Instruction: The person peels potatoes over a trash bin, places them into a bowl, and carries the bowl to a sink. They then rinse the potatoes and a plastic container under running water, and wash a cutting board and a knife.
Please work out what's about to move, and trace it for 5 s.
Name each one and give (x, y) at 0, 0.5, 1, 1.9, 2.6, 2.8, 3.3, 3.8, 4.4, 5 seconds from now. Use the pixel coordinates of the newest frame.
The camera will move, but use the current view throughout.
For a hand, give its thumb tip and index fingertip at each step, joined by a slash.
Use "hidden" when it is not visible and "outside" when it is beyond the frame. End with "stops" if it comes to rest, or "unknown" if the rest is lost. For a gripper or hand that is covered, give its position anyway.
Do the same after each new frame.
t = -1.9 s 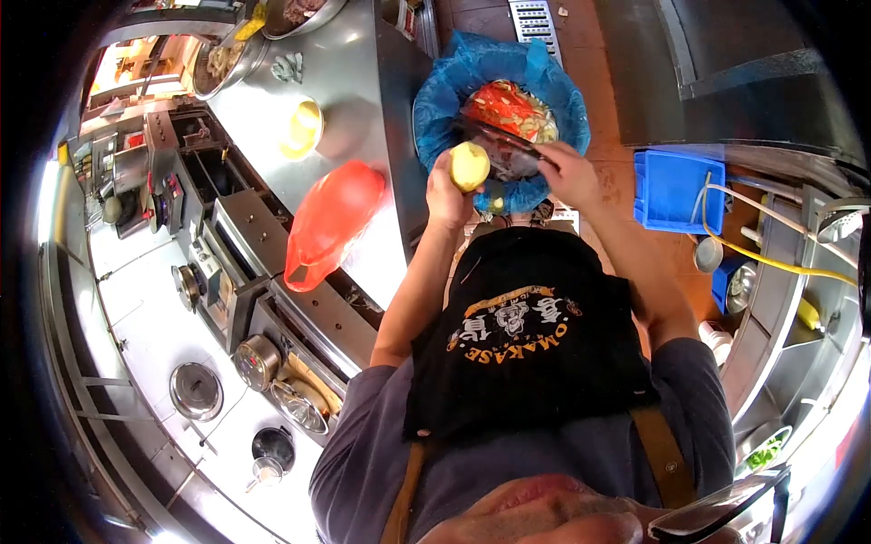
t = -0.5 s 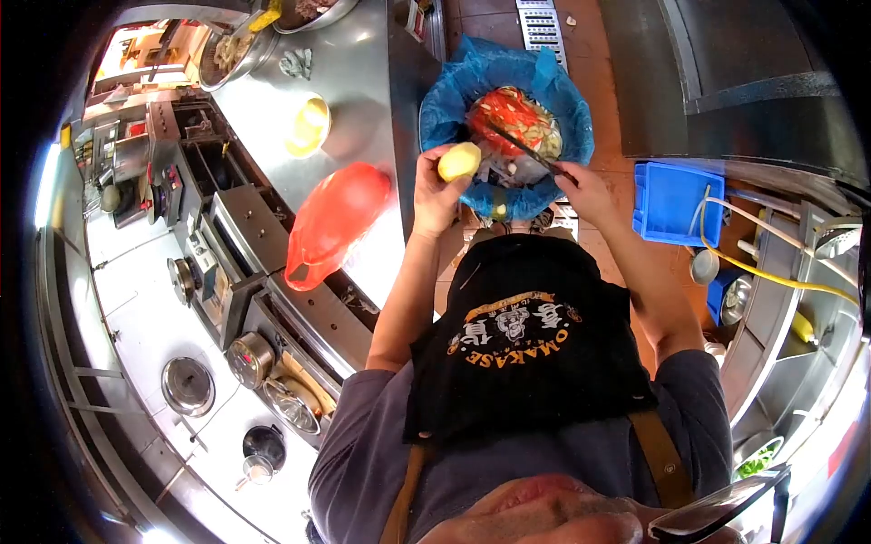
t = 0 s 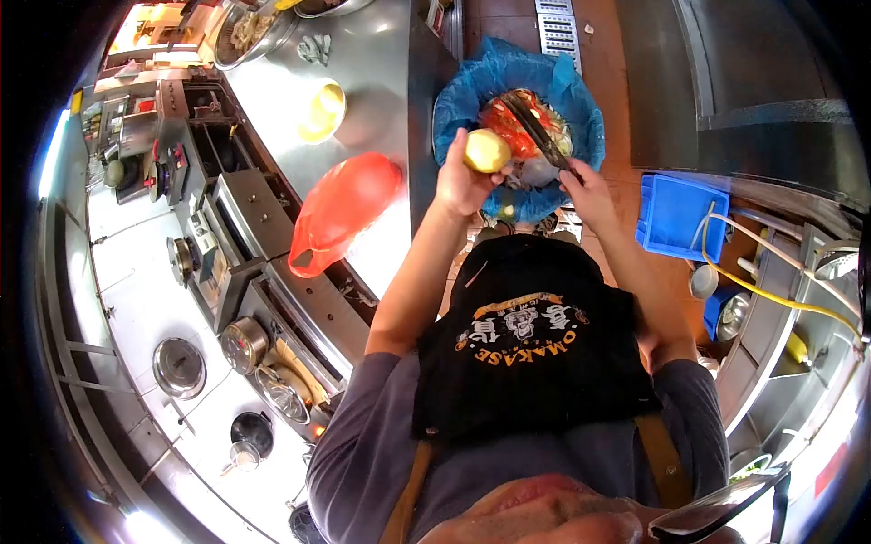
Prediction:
small peeled potato: (486, 151) (503, 170) (491, 161) (485, 161) (474, 163) (483, 157) (483, 158) (483, 160) (490, 172) (493, 177)
long dark slotted peeler: (539, 135) (499, 151) (516, 149) (536, 161) (494, 154) (540, 148) (535, 155) (518, 161) (496, 161) (505, 155)
left hand: (458, 130)/(494, 137) (489, 157)/(505, 146) (482, 151)/(486, 142) (470, 159)/(481, 145) (465, 148)/(487, 142) (460, 145)/(484, 142) (464, 144)/(485, 142) (463, 148)/(486, 146) (467, 147)/(494, 148) (468, 156)/(498, 159)
right hand: (561, 175)/(558, 164) (551, 183)/(546, 161) (555, 180)/(552, 161) (561, 187)/(560, 175) (544, 185)/(540, 164) (563, 185)/(564, 172) (559, 186)/(558, 168) (550, 190)/(547, 173) (540, 189)/(536, 167) (543, 181)/(542, 162)

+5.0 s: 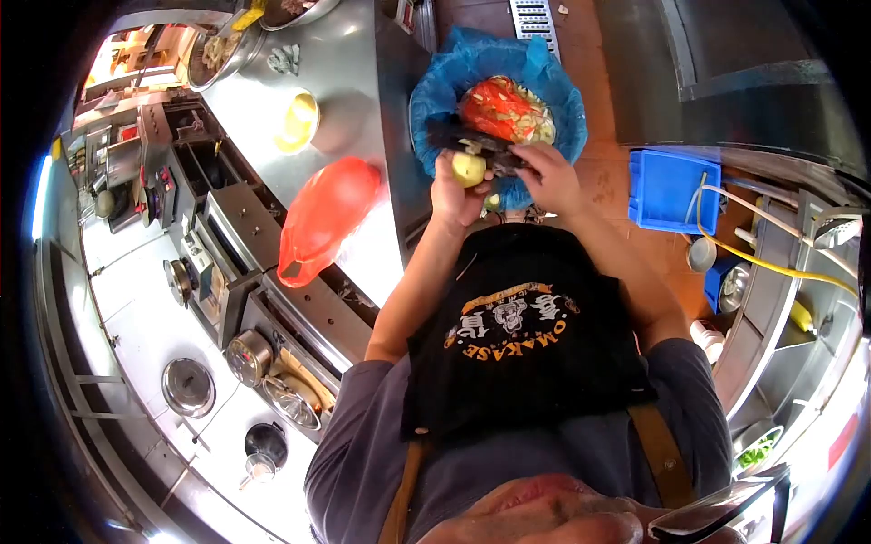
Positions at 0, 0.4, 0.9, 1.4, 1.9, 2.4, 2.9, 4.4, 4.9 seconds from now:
small peeled potato: (468, 169) (463, 166) (444, 163) (318, 141) (415, 150) (431, 165) (384, 142) (302, 105) (302, 105)
long dark slotted peeler: (478, 146) (484, 146) (524, 138) (537, 142) (438, 125) (451, 144) (486, 130) (454, 131) (484, 118)
red plastic bag: (328, 216) (328, 216) (328, 216) (328, 216) (328, 216) (328, 216) (328, 216) (407, 187) (437, 173)
left hand: (440, 151)/(471, 150) (441, 146)/(473, 148) (418, 144)/(451, 143) (285, 143)/(319, 126) (383, 134)/(421, 134) (405, 148)/(438, 149) (354, 137)/(381, 131) (445, 179)/(447, 174) (485, 173)/(487, 166)
right hand: (520, 168)/(516, 149) (523, 174)/(521, 154) (547, 162)/(547, 147) (553, 173)/(557, 160) (486, 150)/(477, 130) (499, 163)/(488, 143) (512, 156)/(511, 139) (453, 165)/(456, 163) (486, 162)/(494, 157)

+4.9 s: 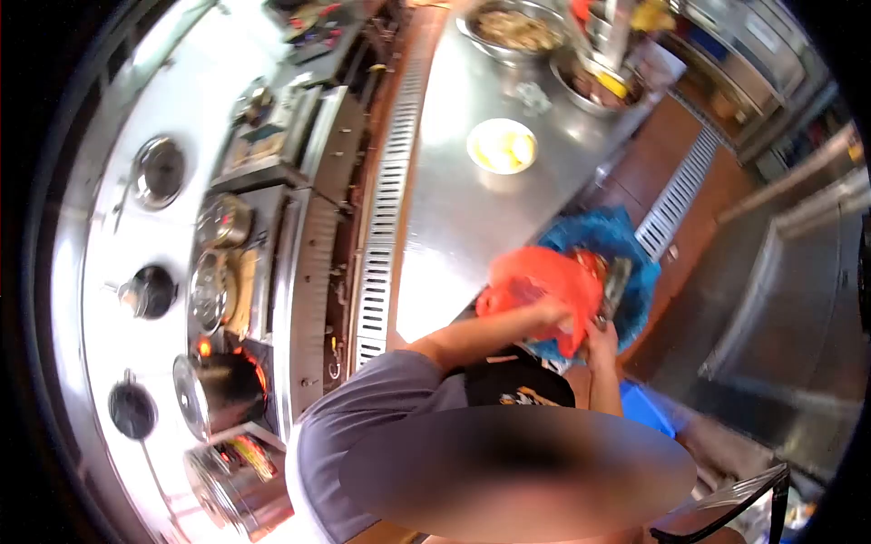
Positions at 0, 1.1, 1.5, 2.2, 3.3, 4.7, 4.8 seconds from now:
large oblong potato: hidden (567, 318) (564, 302) (563, 302) (572, 297) (573, 302) (577, 302)
long dark slotted peeler: (612, 292) (642, 288) (625, 292) (579, 329) (595, 315) (585, 325) (591, 318)
red plastic bag: (542, 288) (578, 295) (595, 289) stops
left hand: (568, 320)/(569, 316) (567, 309)/(573, 309) (559, 284)/(573, 295) (555, 278)/(577, 298) (566, 274)/(582, 290) (572, 283)/(586, 300) (574, 282)/(587, 296)
right hand: (588, 317)/(592, 319) (612, 312)/(618, 309) (614, 316)/(623, 317) (592, 356)/(591, 350) (597, 349)/(598, 339) (589, 349)/(587, 342) (593, 346)/(596, 334)

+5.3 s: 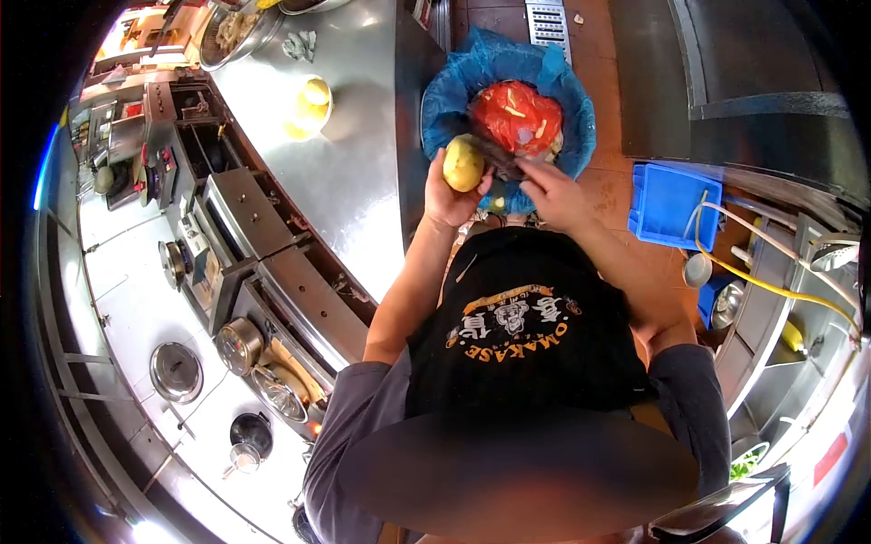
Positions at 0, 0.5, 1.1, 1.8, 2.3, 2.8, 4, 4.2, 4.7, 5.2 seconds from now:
large oblong potato: (463, 163) (466, 165) (469, 167) (465, 167) (463, 168) (470, 173) (477, 173) (475, 179) (460, 156) (443, 134)
long dark slotted peeler: (490, 152) (488, 153) (465, 175) (516, 162) (512, 157) (513, 161) (529, 143) (491, 154) (506, 144) (528, 108)
left hand: (439, 151)/(472, 147) (443, 149)/(473, 145) (442, 155)/(474, 153) (440, 152)/(477, 151) (443, 157)/(476, 153) (449, 159)/(480, 158) (477, 179)/(475, 150) (468, 178)/(473, 152) (426, 139)/(471, 135) (404, 117)/(448, 104)
right hand: (529, 186)/(525, 167) (529, 186)/(524, 168) (523, 187)/(518, 166) (545, 190)/(542, 179) (538, 192)/(537, 192) (539, 193)/(538, 182) (562, 172)/(556, 152) (550, 179)/(544, 158) (533, 171)/(531, 150) (551, 153)/(551, 135)

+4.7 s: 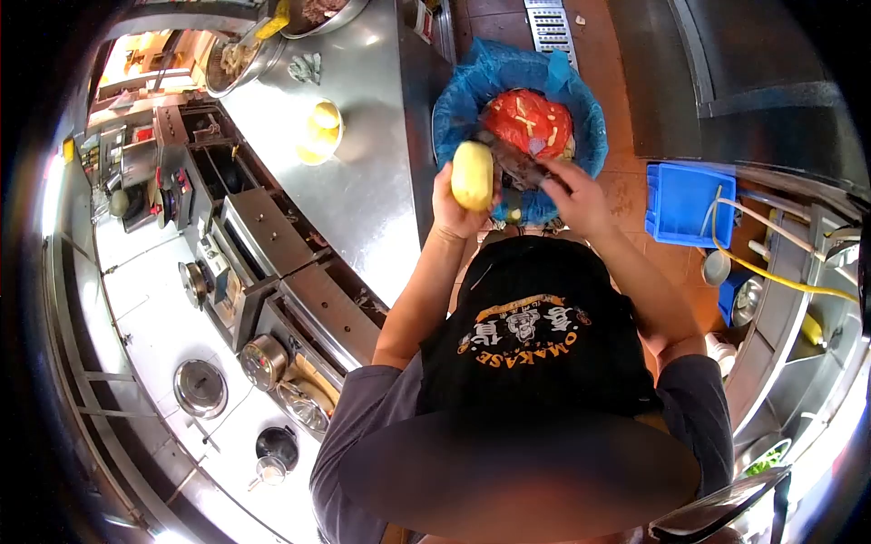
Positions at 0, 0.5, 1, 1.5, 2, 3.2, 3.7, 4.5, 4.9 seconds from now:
large oblong potato: (472, 175) (454, 156) (480, 185) (480, 181) (489, 178) (493, 179) (489, 176) (488, 183) (498, 190)
long dark slotted peeler: (517, 162) (536, 122) (517, 148) (521, 167) (508, 165) (496, 156) (510, 152) (500, 159) (487, 156)
left hand: (437, 161)/(482, 154) (414, 142)/(456, 126) (446, 163)/(492, 166) (447, 159)/(492, 159) (459, 162)/(496, 162) (464, 160)/(498, 153) (461, 161)/(494, 155) (459, 164)/(495, 161) (474, 165)/(505, 161)
right hand: (545, 187)/(542, 166) (563, 167)/(562, 148) (560, 174)/(552, 158) (556, 189)/(550, 172) (548, 192)/(539, 169) (548, 187)/(541, 166) (549, 182)/(545, 162) (544, 189)/(539, 166) (541, 193)/(537, 168)

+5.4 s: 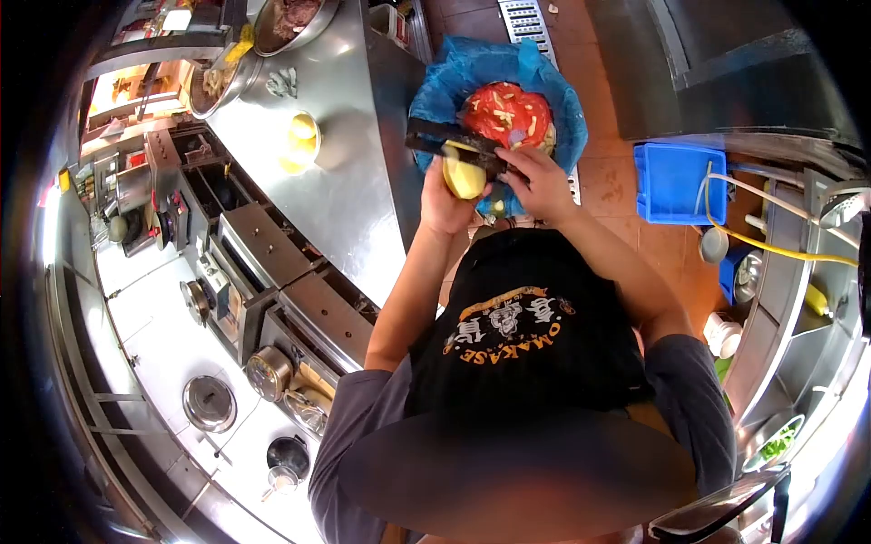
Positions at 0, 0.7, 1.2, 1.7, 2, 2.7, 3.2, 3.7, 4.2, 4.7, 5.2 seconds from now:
large oblong potato: (464, 173) (454, 170) (463, 179) (456, 171) (442, 163) (286, 138) hidden hidden hidden hidden hidden
long dark slotted peeler: (459, 146) (485, 153) (453, 154) (508, 131) (502, 140) (596, 232) (586, 347) (596, 437) (617, 479) outside hidden
left hand: (436, 157)/(466, 148) (418, 160)/(465, 151) (460, 180)/(467, 158) (476, 184)/(438, 154) (457, 177)/(420, 153) (288, 136)/(278, 132) (365, 173)/(360, 171) (570, 278)/(563, 277) (681, 377)/(680, 374) (692, 427)/(692, 423) (631, 436)/(631, 432)
right hand: (510, 174)/(507, 151) (513, 175)/(509, 155) (516, 175)/(509, 152) (544, 164)/(540, 146) (533, 165)/(531, 151) (599, 263)/(601, 259) (566, 357)/(569, 356) (586, 438)/(582, 434) (613, 484)/(610, 481) outside outside

